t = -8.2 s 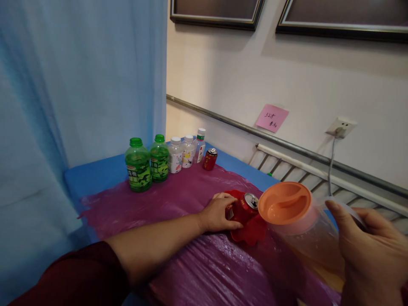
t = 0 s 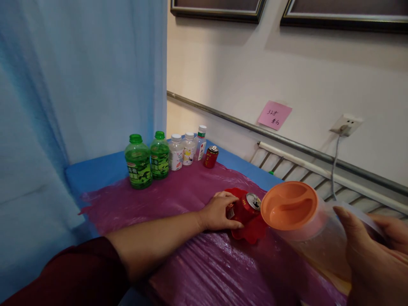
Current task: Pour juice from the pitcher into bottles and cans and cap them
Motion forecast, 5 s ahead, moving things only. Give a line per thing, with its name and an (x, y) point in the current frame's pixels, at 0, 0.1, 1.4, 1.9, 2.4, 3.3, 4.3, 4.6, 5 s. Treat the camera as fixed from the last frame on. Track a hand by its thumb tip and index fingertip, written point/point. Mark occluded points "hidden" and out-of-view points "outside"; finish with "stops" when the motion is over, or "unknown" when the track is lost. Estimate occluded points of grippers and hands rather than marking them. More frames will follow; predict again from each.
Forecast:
clear pitcher with orange lid: hidden hidden hidden hidden (305, 231) (309, 219) (328, 215) stops
red can with silver rim: (246, 210) (246, 210) (247, 210) (247, 211) (246, 209) (245, 200) (249, 204) (249, 204) (323, 214)
left hand: (242, 230)/(242, 205) (243, 230)/(242, 205) (243, 230)/(242, 205) (243, 230)/(243, 206) (242, 229)/(241, 204) (239, 216)/(237, 195) (238, 219)/(241, 198) (241, 219)/(241, 196) (239, 208)/(240, 190)

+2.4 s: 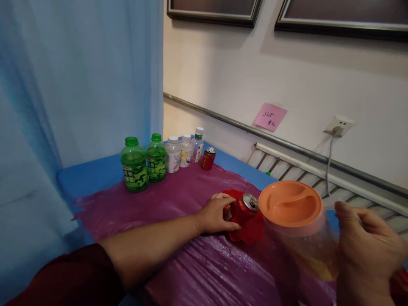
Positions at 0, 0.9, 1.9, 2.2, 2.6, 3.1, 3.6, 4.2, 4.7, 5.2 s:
clear pitcher with orange lid: (302, 231) (307, 220) (323, 214) stops
red can with silver rim: (244, 211) (241, 203) (244, 206) (244, 206) (307, 212) outside outside outside stops
left hand: (241, 231)/(239, 205) (237, 218)/(235, 197) (236, 221)/(239, 200) (239, 221)/(239, 198) (237, 210)/(238, 191) (239, 202)/(239, 190) (238, 201)/(239, 191) (240, 204)/(240, 194) stops
right hand: (337, 202)/(339, 214) (357, 208)/(348, 215) (233, 211)/(249, 194) (236, 209)/(250, 193) (282, 211)/(300, 194) outside outside outside outside (290, 265)/(285, 258)

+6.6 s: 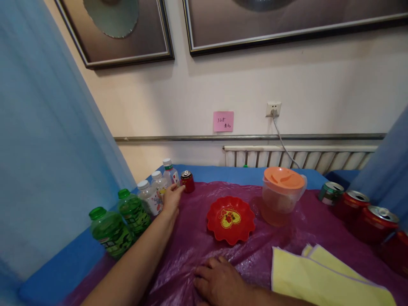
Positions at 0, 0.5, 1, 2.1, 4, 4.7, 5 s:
clear pitcher with orange lid: (280, 196) (280, 196) (280, 196) (280, 196) hidden (264, 204) (263, 204)
red can with black rim: (187, 181) (186, 179) (203, 183) (234, 213) (224, 212) stops
left hand: (185, 185)/(181, 184) (195, 178)/(188, 174) (210, 185)/(198, 178) (231, 227)/(228, 200) (230, 221)/(222, 203) (231, 226)/(225, 207) (232, 227)/(225, 207)

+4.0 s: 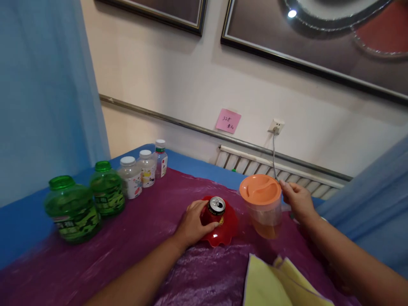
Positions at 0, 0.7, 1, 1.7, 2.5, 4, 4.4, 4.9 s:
left hand: (216, 223)/(212, 202) (217, 228)/(214, 207) (217, 230)/(214, 208) stops

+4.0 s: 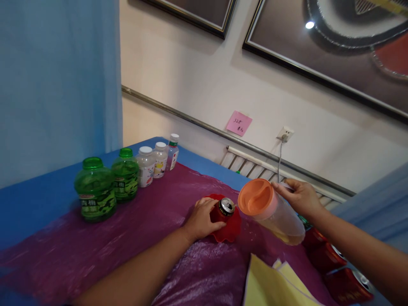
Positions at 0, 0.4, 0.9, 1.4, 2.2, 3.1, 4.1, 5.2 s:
clear pitcher with orange lid: (272, 212) (271, 212) (272, 212) (271, 213) (272, 213) (272, 214) (272, 215) (264, 217)

